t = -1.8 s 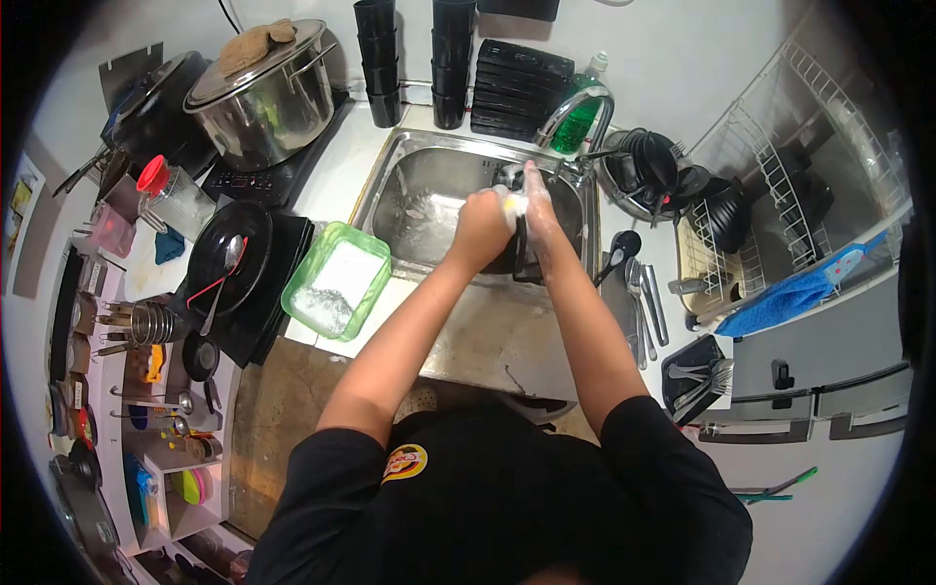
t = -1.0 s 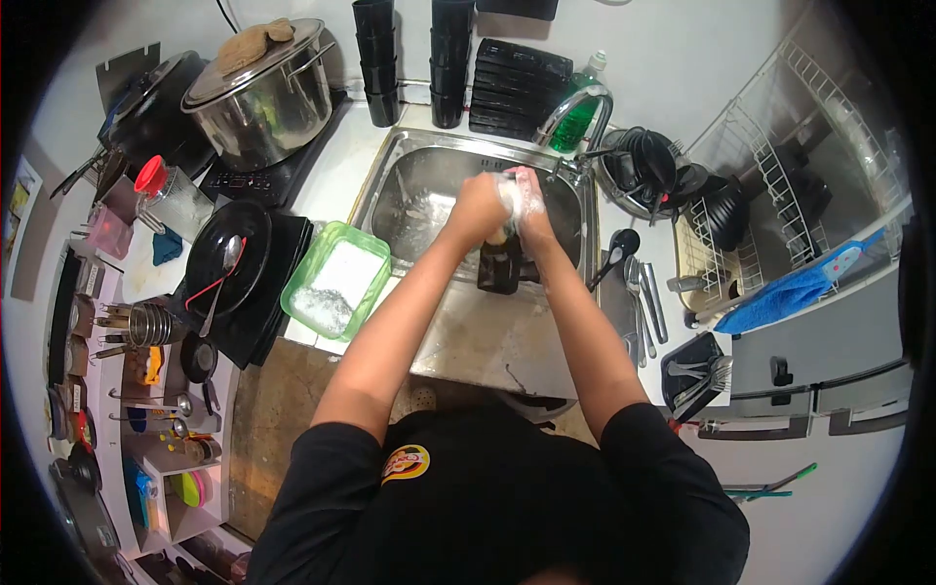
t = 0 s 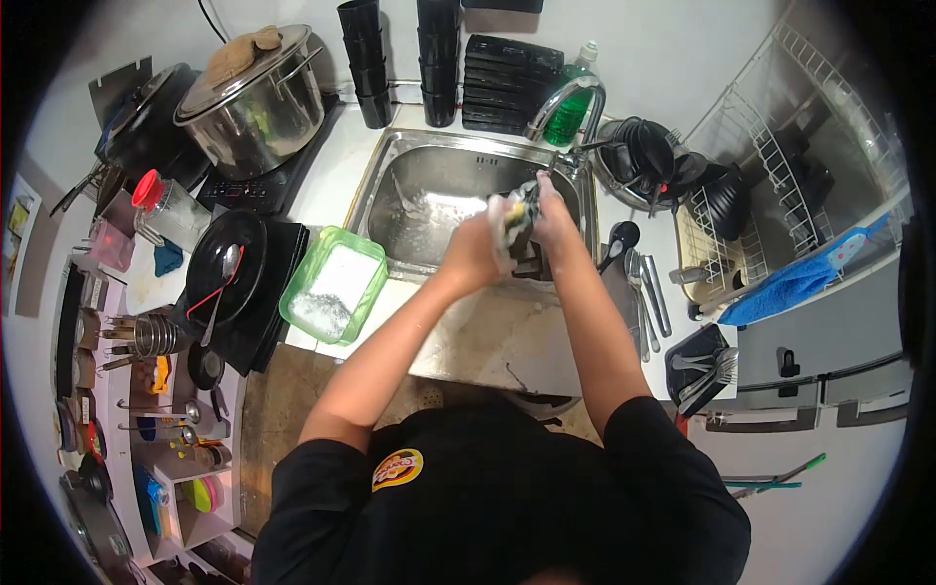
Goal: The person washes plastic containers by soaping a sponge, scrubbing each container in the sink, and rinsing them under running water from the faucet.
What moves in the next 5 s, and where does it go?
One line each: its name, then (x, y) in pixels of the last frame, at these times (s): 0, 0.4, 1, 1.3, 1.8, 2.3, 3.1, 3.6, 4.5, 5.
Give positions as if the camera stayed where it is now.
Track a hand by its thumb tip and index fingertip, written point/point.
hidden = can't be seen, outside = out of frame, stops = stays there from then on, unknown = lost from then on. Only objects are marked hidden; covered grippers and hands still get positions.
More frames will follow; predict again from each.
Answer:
yellow-green soapy sponge: (510, 216) (448, 147) (522, 212) (491, 174) (507, 184) (364, 198) (366, 253) (365, 257) (365, 265) (357, 232)
green plastic soap tub: (333, 285) (333, 285) (333, 285) (333, 285) (333, 285) (333, 285) (333, 285) (333, 285) (333, 285) (334, 253)
black divided plastic tray: (524, 230) (503, 200) (504, 217) (519, 218) (500, 231) (514, 219) (525, 223) (527, 212) (521, 221) (521, 221)
black divided plastic tray: (515, 53) (515, 53) (515, 53) (515, 53) (515, 53) (515, 53) (515, 53) (528, 55) (442, 201) (456, 237)
left hand: (515, 252)/(506, 206) (476, 159)/(459, 147) (535, 223)/(528, 214) (504, 173)/(501, 159) (517, 184)/(500, 185) (379, 219)/(373, 201) (353, 270)/(343, 249) (508, 65)/(526, 40) (439, 188)/(421, 179) (344, 253)/(342, 236)
right hand: (541, 172)/(521, 182) (540, 217)/(532, 199) (544, 217)/(526, 212) (517, 245)/(531, 231) (525, 230)/(507, 223) (516, 245)/(513, 224) (513, 243)/(537, 206) (507, 240)/(546, 195) (489, 170)/(437, 170) (495, 209)/(456, 210)

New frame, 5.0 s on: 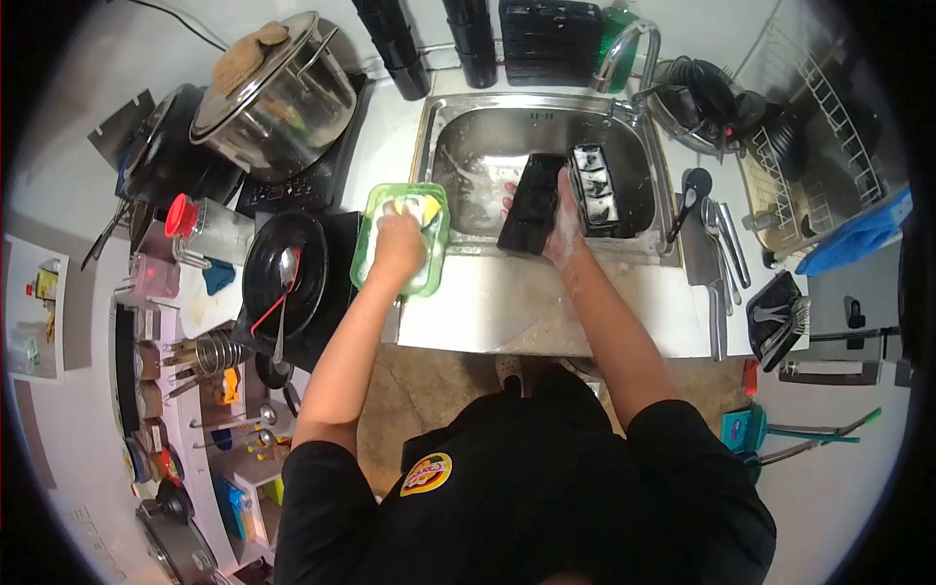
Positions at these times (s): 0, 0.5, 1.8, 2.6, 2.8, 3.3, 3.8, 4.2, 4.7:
yellow-green soapy sponge: (421, 212) (376, 138) (519, 137) (499, 129) (451, 104) (506, 125) (538, 136) (387, 96) (385, 150)
green plastic soap tub: (401, 238) (370, 162) stops
black divided plastic tray: (532, 203) (544, 188) (525, 179) (545, 133) (527, 135) (542, 173) (557, 188) (587, 176) (591, 167)
left hand: (410, 236)/(404, 218) (369, 156)/(363, 141) (529, 138)/(523, 130) (526, 152)/(527, 117) (490, 89)/(492, 84) (529, 124)/(516, 124) (548, 144)/(540, 130) (397, 106)/(388, 99) (395, 169)/(393, 167)
right hand: (569, 169)/(526, 174) (572, 159)/(534, 167) (553, 125)/(518, 130) (590, 106)/(566, 109) (584, 149)/(562, 130) (553, 185)/(549, 172) (589, 172)/(572, 163) (590, 196)/(596, 169) (540, 76)/(544, 34)

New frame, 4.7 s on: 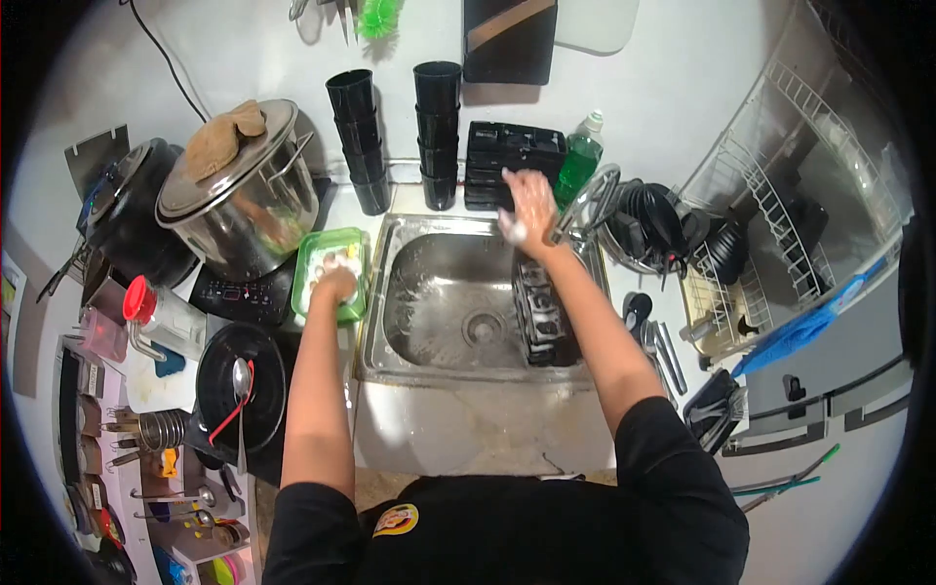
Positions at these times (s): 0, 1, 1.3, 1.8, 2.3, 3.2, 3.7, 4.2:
yellow-green soapy sponge: (341, 262) (507, 254) (516, 272) (454, 284) (482, 267) (510, 346) (521, 301) (532, 297)
black divided plastic tray: (516, 140) (489, 240) (503, 286) (484, 298) (491, 304) (519, 299) (524, 313) (497, 339)
left hand: (349, 283)/(346, 278) (507, 265)/(498, 237) (516, 288)/(516, 272) (473, 254)/(484, 262) (503, 245)/(499, 260) (512, 357)/(505, 343) (524, 310)/(514, 299) (529, 299)/(522, 292)
right hand: (501, 215)/(511, 173) (506, 249)/(485, 245) (515, 272)/(488, 267) (510, 278)/(467, 291) (478, 287)/(497, 258) (532, 257)/(506, 275) (547, 265)/(504, 276) (514, 279)/(477, 285)

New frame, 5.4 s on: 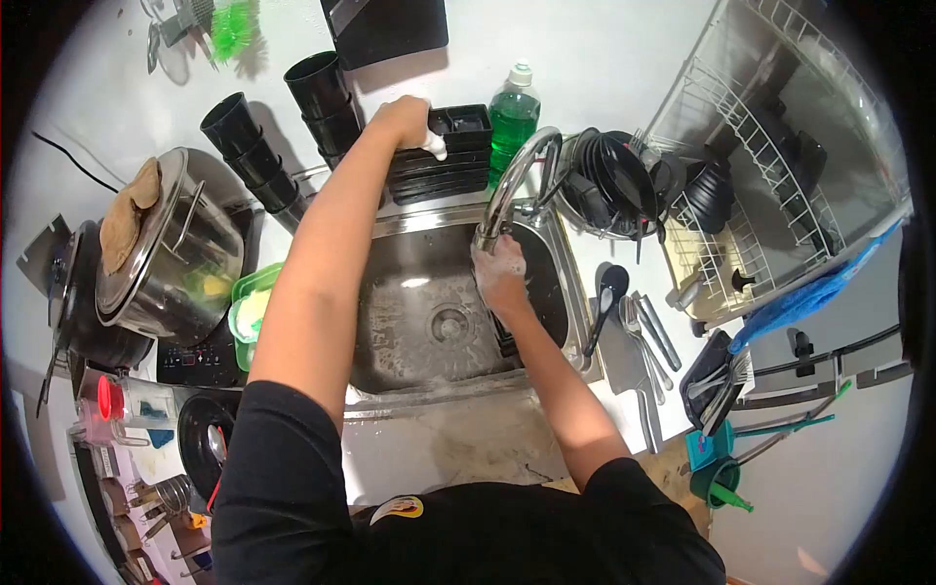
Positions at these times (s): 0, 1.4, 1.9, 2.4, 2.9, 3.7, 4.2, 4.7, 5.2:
yellow-green soapy sponge: (254, 313) (396, 296) (430, 325) (385, 381) (439, 365) (371, 294) (261, 277) (280, 297) (259, 252)
black divided plastic tray: (446, 126) (410, 332) (453, 321) (449, 327) (419, 339) (446, 311) (491, 291) stops
black divided plastic tray: hidden (430, 140) (430, 140) (430, 140) (430, 140) (430, 140) (430, 140) (424, 142) (396, 190)
left hand: (436, 153)/(424, 117) (401, 292)/(396, 284) (451, 330)/(442, 305) (417, 393)/(418, 358) (464, 361)/(450, 348) (387, 280)/(372, 277) (275, 277)/(256, 268) (302, 305)/(296, 291) (272, 244)/(271, 234)
right hand: (474, 252)/(479, 243) (420, 265)/(394, 269) (456, 252)/(435, 261) (475, 284)/(445, 292) (428, 374)/(435, 331) (472, 323)/(470, 318) (480, 316)/(496, 277) (436, 166)/(438, 112) (411, 217)/(402, 164)

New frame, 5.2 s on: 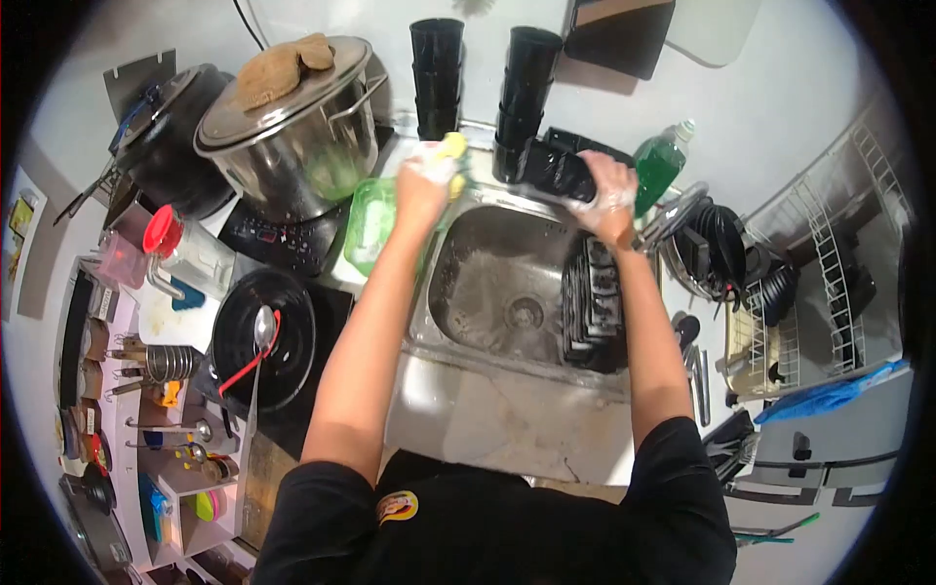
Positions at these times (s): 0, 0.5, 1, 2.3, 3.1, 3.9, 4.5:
yellow-green soapy sponge: (450, 158) (491, 311) (544, 308) (545, 242) (532, 278) (431, 178) (393, 222)
black divided plastic tray: (570, 173) (564, 272) (562, 276) (540, 320) (550, 327) (612, 282) (607, 282)
left hand: (455, 160)/(451, 152) (521, 287)/(524, 284) (545, 310)/(551, 288) (559, 251)/(550, 244) (554, 262)/(571, 268) (447, 173)/(441, 167) (410, 242)/(406, 236)
right hand: (570, 200)/(586, 155) (579, 276)/(613, 259) (589, 260)/(551, 265) (534, 356)/(545, 296) (558, 293)/(567, 281) (619, 266)/(636, 276) (583, 174)/(597, 133)

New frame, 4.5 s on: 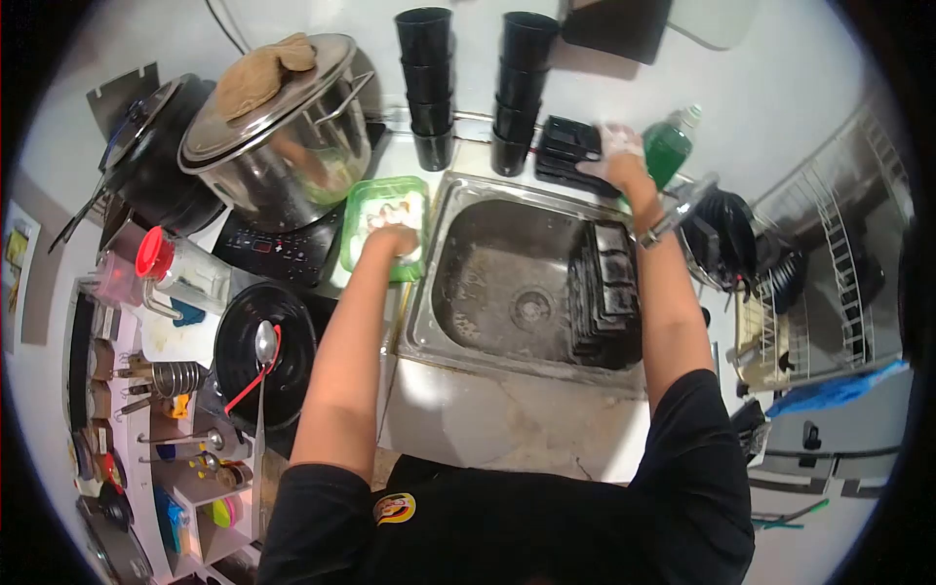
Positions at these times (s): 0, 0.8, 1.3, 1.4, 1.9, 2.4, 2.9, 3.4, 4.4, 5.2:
yellow-green soapy sponge: (390, 222) (478, 292) (553, 274) (550, 288) (551, 283) (559, 277) (531, 251) (523, 256) (389, 181) (392, 209)
black divided plastic tray: (582, 143) (543, 244) (543, 247) (547, 250) (544, 277) (560, 289) (544, 297) (554, 285) (615, 267) (615, 267)
left hand: (409, 243)/(406, 236) (506, 261)/(505, 259) (553, 297)/(541, 281) (541, 309)/(542, 293) (557, 286)/(559, 280) (564, 277)/(555, 271) (579, 264)/(557, 262) (549, 218)/(562, 236) (400, 187)/(384, 181) (404, 218)/(404, 199)
right hand: (586, 164)/(599, 121) (565, 255)/(590, 208) (564, 252)/(547, 245) (569, 253)/(550, 247) (571, 278)/(549, 269) (571, 319)/(581, 282) (551, 365)/(559, 302) (577, 343)/(571, 293) (639, 248)/(657, 250) (604, 165)/(605, 127)

